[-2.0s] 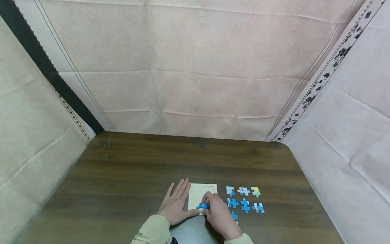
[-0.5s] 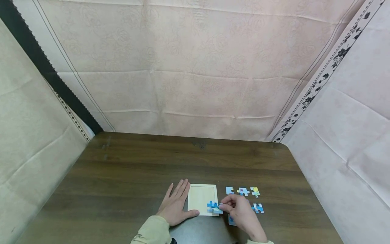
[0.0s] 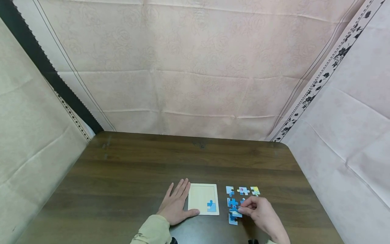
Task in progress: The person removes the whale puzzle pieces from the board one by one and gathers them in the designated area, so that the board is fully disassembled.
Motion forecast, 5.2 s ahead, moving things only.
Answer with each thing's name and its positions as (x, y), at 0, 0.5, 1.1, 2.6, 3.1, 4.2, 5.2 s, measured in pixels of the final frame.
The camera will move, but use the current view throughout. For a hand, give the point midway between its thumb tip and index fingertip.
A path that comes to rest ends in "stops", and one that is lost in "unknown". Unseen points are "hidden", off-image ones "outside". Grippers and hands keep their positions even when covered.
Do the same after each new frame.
blue and white puzzle edge piece: (236, 212) (247, 220) (249, 222) stops
right hand: (239, 210) (251, 218) (252, 220) (251, 221) (251, 220) (247, 210) (215, 203)

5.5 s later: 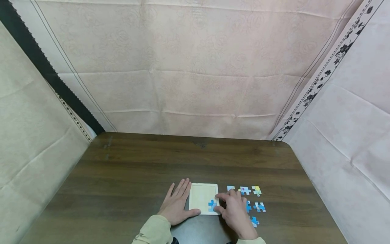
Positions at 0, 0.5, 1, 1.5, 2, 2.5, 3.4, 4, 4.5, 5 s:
right hand: (213, 204) (213, 205) (212, 206) (213, 207) (213, 208) (213, 207) (214, 207) (214, 207) (214, 205) (221, 204)

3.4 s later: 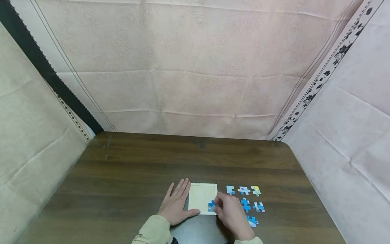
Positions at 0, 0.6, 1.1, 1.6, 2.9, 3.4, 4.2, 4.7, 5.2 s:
blue puzzle corner piece: (211, 206) (211, 206) (211, 205) (218, 205) (244, 208) (255, 212) (265, 223) stops
right hand: (213, 207) (213, 207) (214, 205) (221, 204) (246, 206) (257, 211) (266, 221) stops

